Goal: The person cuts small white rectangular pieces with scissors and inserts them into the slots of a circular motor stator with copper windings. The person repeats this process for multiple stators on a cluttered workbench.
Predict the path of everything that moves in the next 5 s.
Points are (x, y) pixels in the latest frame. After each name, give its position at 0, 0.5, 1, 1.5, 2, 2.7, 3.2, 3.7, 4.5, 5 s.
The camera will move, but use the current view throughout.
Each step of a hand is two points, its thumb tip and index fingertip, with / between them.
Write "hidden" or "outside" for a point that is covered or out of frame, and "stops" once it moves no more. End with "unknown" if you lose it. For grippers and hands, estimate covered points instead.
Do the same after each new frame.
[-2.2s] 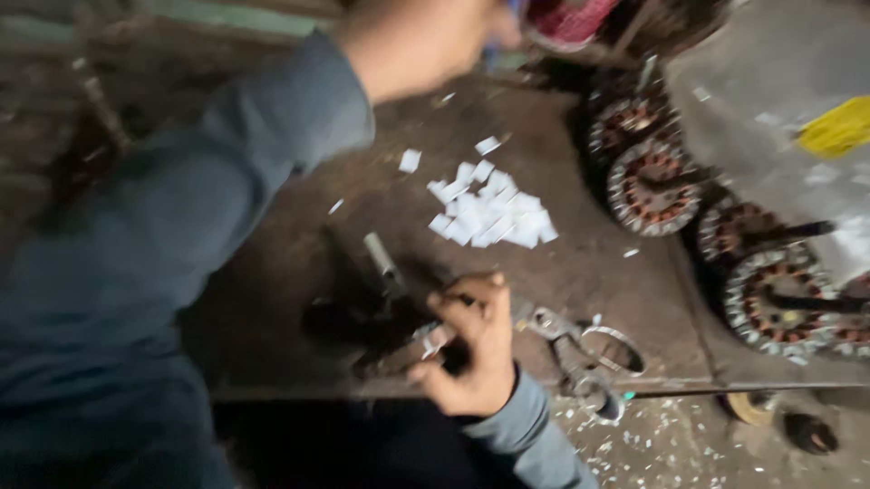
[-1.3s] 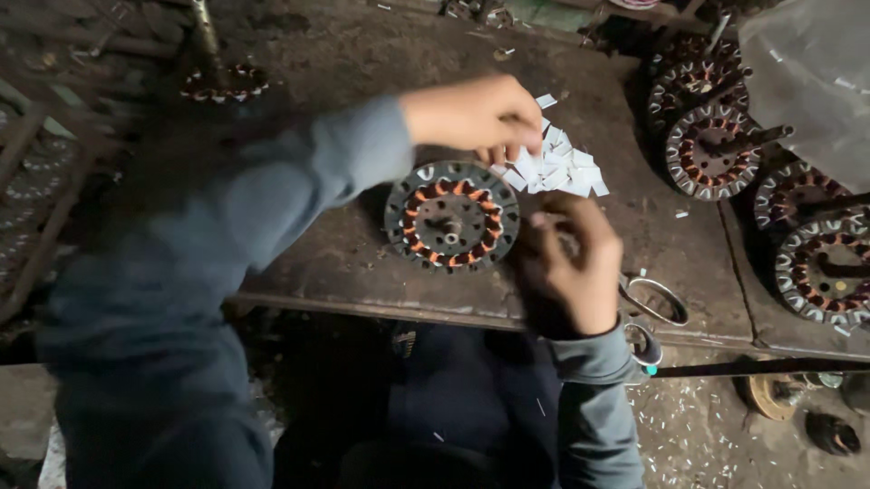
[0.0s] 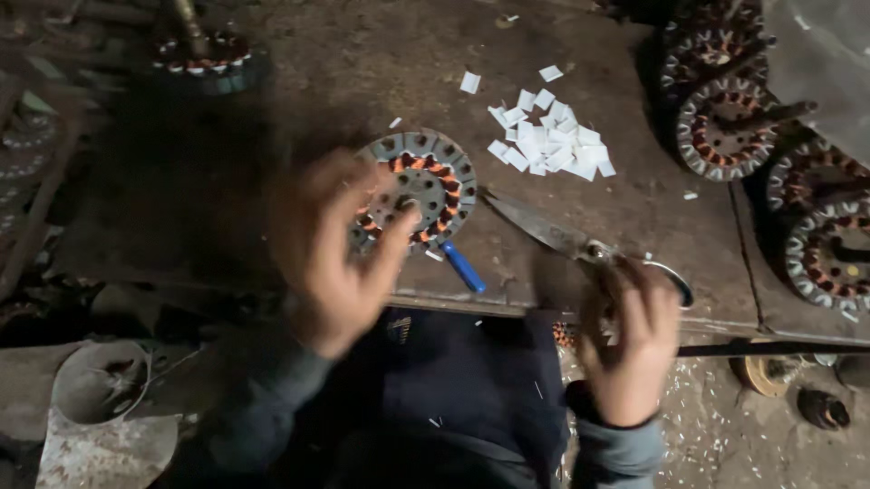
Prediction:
copper-wound motor stator: (412, 196) (412, 196) (412, 196) (412, 196) (412, 196) (412, 196) (412, 196) (412, 196) (375, 193) (388, 197)
large metal scissors: (591, 250) (622, 275) (624, 310) (523, 364) (520, 362) (476, 411) stops
small white insulation piece: hidden hidden hidden (544, 304) (541, 311) (500, 317) (426, 283) (340, 165) hidden hidden
left hand: (425, 216)/(393, 172) (536, 141)/(539, 146) (572, 232)/(569, 229) (537, 312)/(541, 297) (541, 317)/(541, 303) (484, 327)/(483, 307) (430, 304)/(412, 300) (308, 193)/(282, 162) (336, 196)/(318, 159) (348, 179)/(339, 166)
right hand: (599, 302)/(610, 264) (626, 355)/(652, 317) (577, 364)/(576, 366) (483, 405)/(502, 380) (489, 379)/(496, 381) (524, 341)/(527, 320) (438, 290)/(433, 280) (353, 183)/(353, 166) (330, 188)/(335, 132) (372, 166)/(371, 124)

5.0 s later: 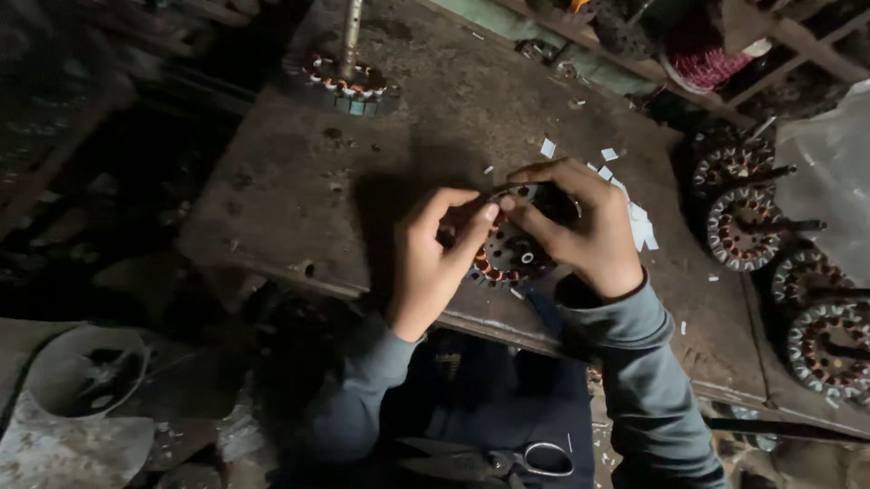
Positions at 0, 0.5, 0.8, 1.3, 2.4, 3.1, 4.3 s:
large metal scissors: (498, 463) (498, 463) (483, 467) (557, 485) (561, 394) (494, 482) (538, 483)
small white insulation piece: hidden hidden hidden hidden (603, 351) (553, 389) (550, 389)
left hand: (491, 213)/(483, 202) (546, 285)/(547, 268) (594, 238)/(592, 222) (608, 357)/(644, 344) (605, 361)/(606, 349) (540, 396)/(544, 379) (544, 378)/(526, 378)
right hand: (512, 207)/(520, 175) (554, 473)/(551, 439) outside/(536, 474) outside (534, 412)/(539, 404) outside/(521, 472) (552, 407)/(566, 395)

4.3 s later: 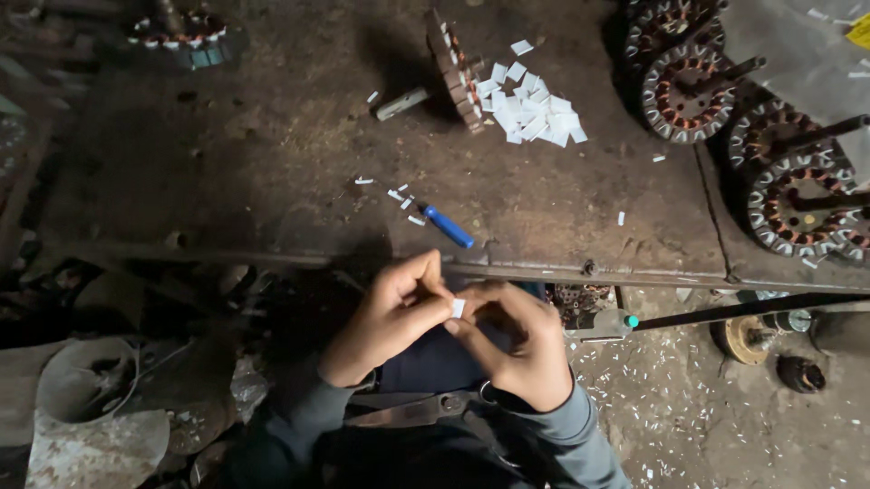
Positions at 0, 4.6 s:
left hand: (454, 299)/(434, 302) (538, 185)/(540, 141)
right hand: (457, 327)/(469, 311) (452, 197)/(467, 155)

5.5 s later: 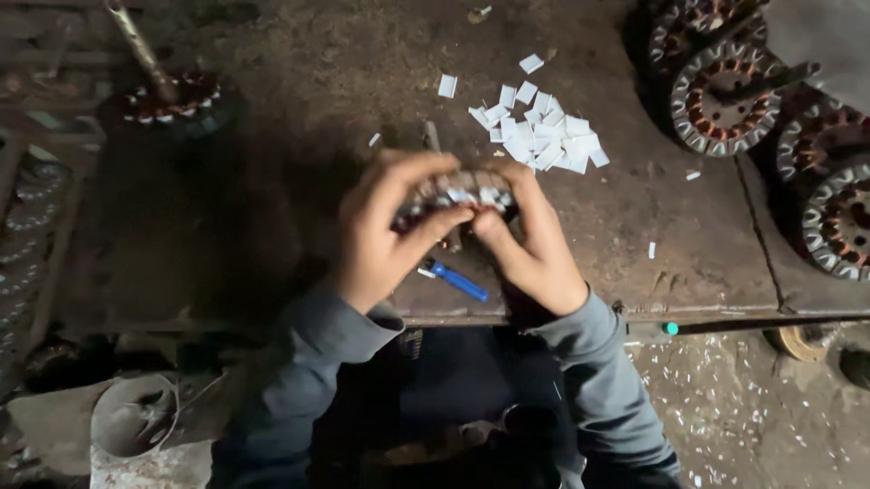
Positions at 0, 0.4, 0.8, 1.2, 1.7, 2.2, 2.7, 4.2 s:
copper-wound motor stator: (453, 204) (441, 185) (418, 185) (413, 197) (411, 196) (411, 191) (411, 254) (411, 254)
large metal scissors: (469, 435) (469, 435) (469, 435) (469, 435) (469, 435) (469, 435) (479, 437) (602, 236)
left hand: (462, 224)/(444, 177) (443, 177)/(429, 132) (427, 169)/(430, 123) (430, 175)/(430, 130) (430, 175)/(421, 127) (422, 170)/(415, 123) (458, 199)/(449, 169) (418, 94)/(412, 93)
right hand: (476, 228)/(485, 179) (483, 196)/(504, 136) (479, 198)/(493, 158) (459, 160)/(446, 128) (451, 156)/(441, 131) (459, 178)/(449, 129) (544, 452)/(541, 426) (622, 293)/(632, 254)

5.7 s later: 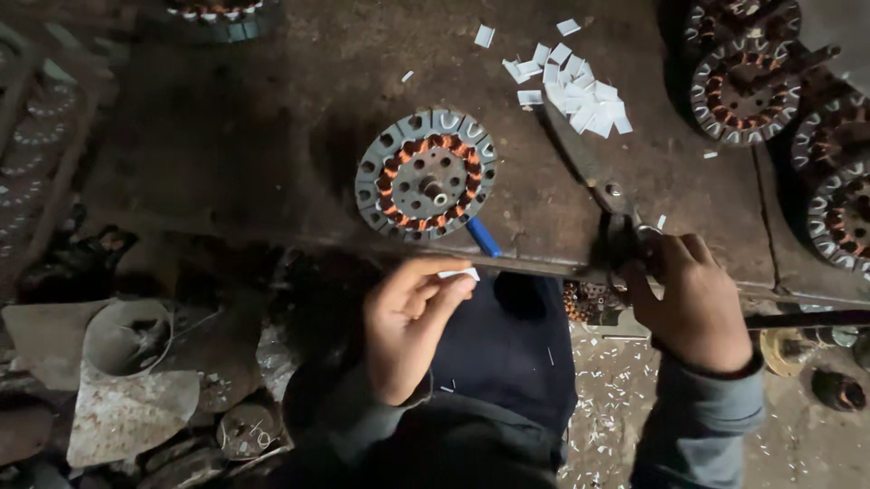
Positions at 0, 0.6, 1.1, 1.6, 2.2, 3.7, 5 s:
copper-wound motor stator: (427, 175) (427, 175) (427, 175) (427, 175) (427, 175) (427, 175) (402, 179)
large metal scissors: (609, 194) (605, 345) (531, 355) (528, 354) (527, 364) hidden (485, 386)
small white insulation piece: (459, 274) (545, 294) (545, 306) (542, 310) (539, 314) (543, 349) hidden
left hand: (466, 283)/(464, 260) (541, 306)/(541, 289) (529, 315)/(533, 300) (530, 316)/(532, 303) (526, 323)/(528, 312) (536, 360)/(526, 363) (370, 157)/(370, 119)
right hand: (628, 271)/(647, 239) (544, 384)/(555, 367) (496, 388)/(524, 351) (502, 375)/(521, 372) (504, 382)/(523, 364) (554, 361)/(552, 355) (398, 147)/(399, 107)

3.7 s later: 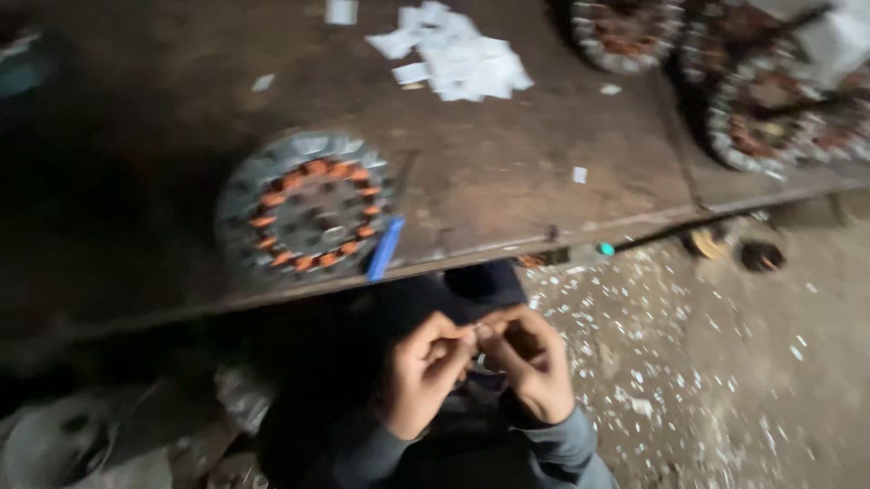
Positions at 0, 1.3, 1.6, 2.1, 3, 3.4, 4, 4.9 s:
copper-wound motor stator: (309, 206) (260, 208) (274, 213) (253, 216) (281, 219) (289, 215) (302, 196) (302, 197)
left hand: (470, 344)/(461, 350) (195, 199)/(173, 154) (191, 204)/(174, 170) (201, 207)/(187, 181) (216, 204)/(202, 166) (229, 205)/(214, 170) (244, 176)/(230, 142) (236, 180)/(226, 149)
right hand: (487, 340)/(484, 334) (223, 181)/(202, 134) (228, 171)/(218, 146) (229, 209)/(192, 164) (253, 147)/(272, 128) (270, 162)/(284, 147) (294, 154)/(307, 136) (287, 152)/(297, 134)

